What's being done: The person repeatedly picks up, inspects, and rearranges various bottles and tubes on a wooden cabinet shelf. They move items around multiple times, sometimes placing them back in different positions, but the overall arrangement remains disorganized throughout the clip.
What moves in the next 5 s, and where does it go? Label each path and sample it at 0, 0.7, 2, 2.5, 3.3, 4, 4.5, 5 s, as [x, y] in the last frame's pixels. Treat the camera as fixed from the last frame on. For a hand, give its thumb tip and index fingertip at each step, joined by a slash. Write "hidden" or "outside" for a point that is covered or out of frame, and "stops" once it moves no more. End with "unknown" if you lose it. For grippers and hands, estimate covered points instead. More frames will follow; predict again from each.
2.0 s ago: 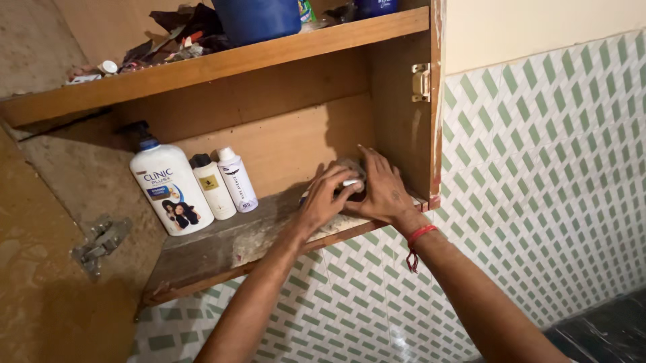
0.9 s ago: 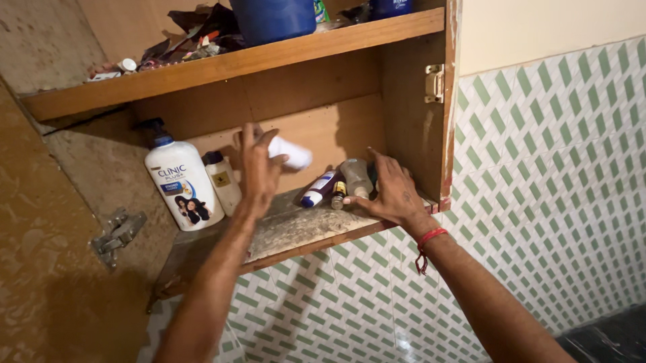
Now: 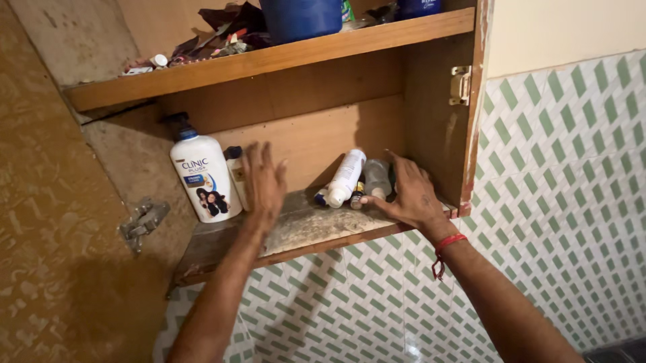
large white Clinic Plus shampoo pump bottle: [205, 176] [205, 176] [205, 176] [212, 175] [257, 160] [327, 174] [247, 162] [203, 171]
cream bottle with black cap: [237, 177] [342, 151] [387, 161] stops
left hand: [285, 164]/[266, 143] [341, 168]/[332, 141] [314, 159]/[302, 147] [224, 146]/[172, 130] [276, 169]/[258, 124] [316, 205]/[327, 158] [241, 208]/[219, 198] [208, 230]/[209, 234]
right hand: [365, 200]/[391, 151] [361, 210]/[386, 149] [377, 187]/[393, 149] [369, 187]/[393, 147] [366, 191]/[391, 146] [357, 210]/[353, 157] [260, 171]/[267, 115] [208, 168]/[220, 140]

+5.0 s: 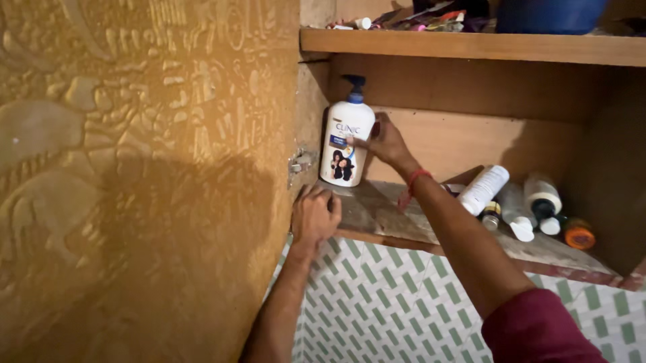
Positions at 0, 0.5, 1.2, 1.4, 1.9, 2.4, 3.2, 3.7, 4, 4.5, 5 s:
slim white spray can: [482, 191] [482, 191] [469, 202] [465, 199] [460, 195] [398, 157] [382, 159] [380, 163] [372, 159] stops
right hand: [349, 140]/[365, 117] [346, 177]/[354, 156] [493, 202]/[457, 190] [479, 201]/[453, 186] [470, 205]/[450, 183] [403, 156]/[404, 146] [371, 191]/[389, 171] [376, 190]/[388, 169] [368, 184]/[384, 165] [358, 183]/[380, 163] [446, 200]/[434, 181]

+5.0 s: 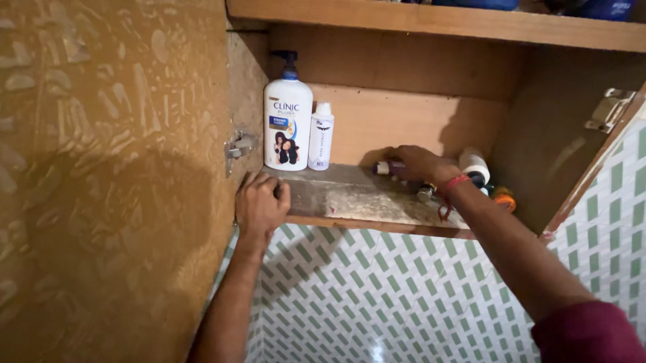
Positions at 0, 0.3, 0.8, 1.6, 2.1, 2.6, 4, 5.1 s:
cream bottle with black cap: [473, 166] [473, 166] [473, 166] [473, 166] [473, 166] [475, 164] [368, 139] [364, 142]
purple Nivea bottle: [395, 168] [383, 156] [352, 145] [341, 141] stops
right hand: [395, 179]/[384, 160] [379, 156]/[377, 147] [356, 150]/[359, 139] [342, 157]/[349, 143] [376, 159]/[380, 143] [458, 184]/[481, 156] [358, 118]/[383, 106] [429, 171]/[420, 155]

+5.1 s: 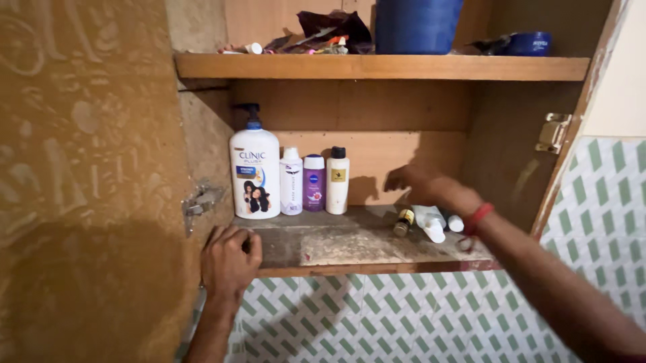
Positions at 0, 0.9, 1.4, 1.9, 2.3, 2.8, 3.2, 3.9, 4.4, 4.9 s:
clear face wash pump bottle: [428, 219] [430, 189] [424, 182] [363, 183] stops
small dark bottle with yellow label: [404, 222] [404, 222] [404, 222] [404, 222] [404, 222] [404, 222] [408, 225] [387, 197] [386, 196] [381, 196]
right hand: [401, 204]/[391, 189] [438, 196]/[429, 175] [416, 192]/[417, 172] [365, 192]/[368, 171] [365, 199]/[370, 181] [387, 192]/[377, 177] [414, 226]/[396, 219] [391, 206]/[392, 188] [384, 208]/[391, 177] [385, 207]/[385, 180]

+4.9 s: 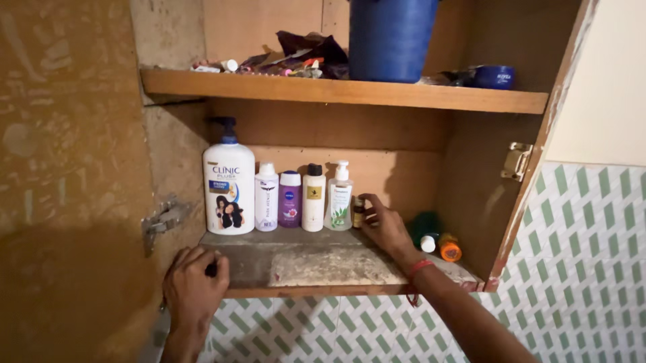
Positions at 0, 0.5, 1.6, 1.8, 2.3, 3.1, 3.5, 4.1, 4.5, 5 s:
green bottle with white cap: [426, 231] hidden [380, 200] stops
small jar with orange cap: [449, 248] [449, 248] [449, 248] [449, 248] [449, 248] [404, 209] [397, 216] stops
right hand: [362, 224]/[362, 197] [381, 209]/[373, 197] [392, 185]/[384, 169] [386, 190]/[379, 170] [422, 209]/[404, 184] [412, 215]/[406, 197] [408, 219]/[399, 196] [408, 223]/[402, 204] [424, 222]/[414, 198] [397, 217]/[397, 198]

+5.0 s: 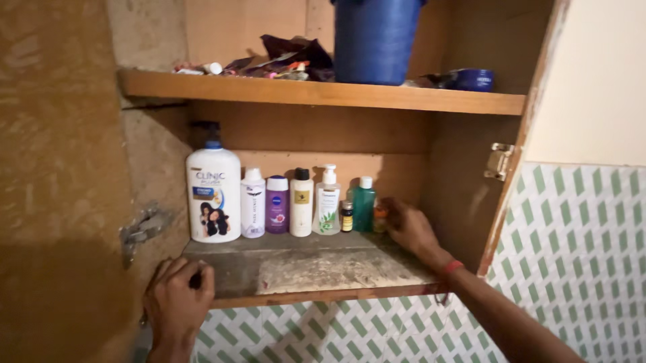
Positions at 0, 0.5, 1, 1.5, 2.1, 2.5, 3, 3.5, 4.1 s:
clear face wash pump bottle: [327, 205] [327, 205] [327, 205] [327, 205] [327, 205] [327, 205] [327, 205] [335, 212] [379, 235]
small dark bottle with yellow label: [346, 217] [346, 217] [346, 217] [346, 217] [365, 221] [382, 225] [398, 234] [421, 230] [421, 230]
green bottle with white cap: [362, 206] [362, 206] [362, 206] [413, 228] [430, 222] stops
left hand: [203, 265]/[201, 266] [295, 239]/[291, 226] [368, 203]/[367, 171] [393, 231]/[407, 210] [344, 220]/[356, 205] [376, 232]/[384, 221] [372, 231]/[382, 220] [339, 200]/[342, 166] [395, 262]/[394, 231]
right hand: [384, 222]/[383, 202] [416, 232]/[417, 210] [408, 243]/[429, 210] [395, 247]/[438, 193] [405, 242]/[428, 200] [396, 251]/[429, 202] [394, 254]/[426, 202] [393, 249]/[428, 202] [394, 270]/[413, 202]

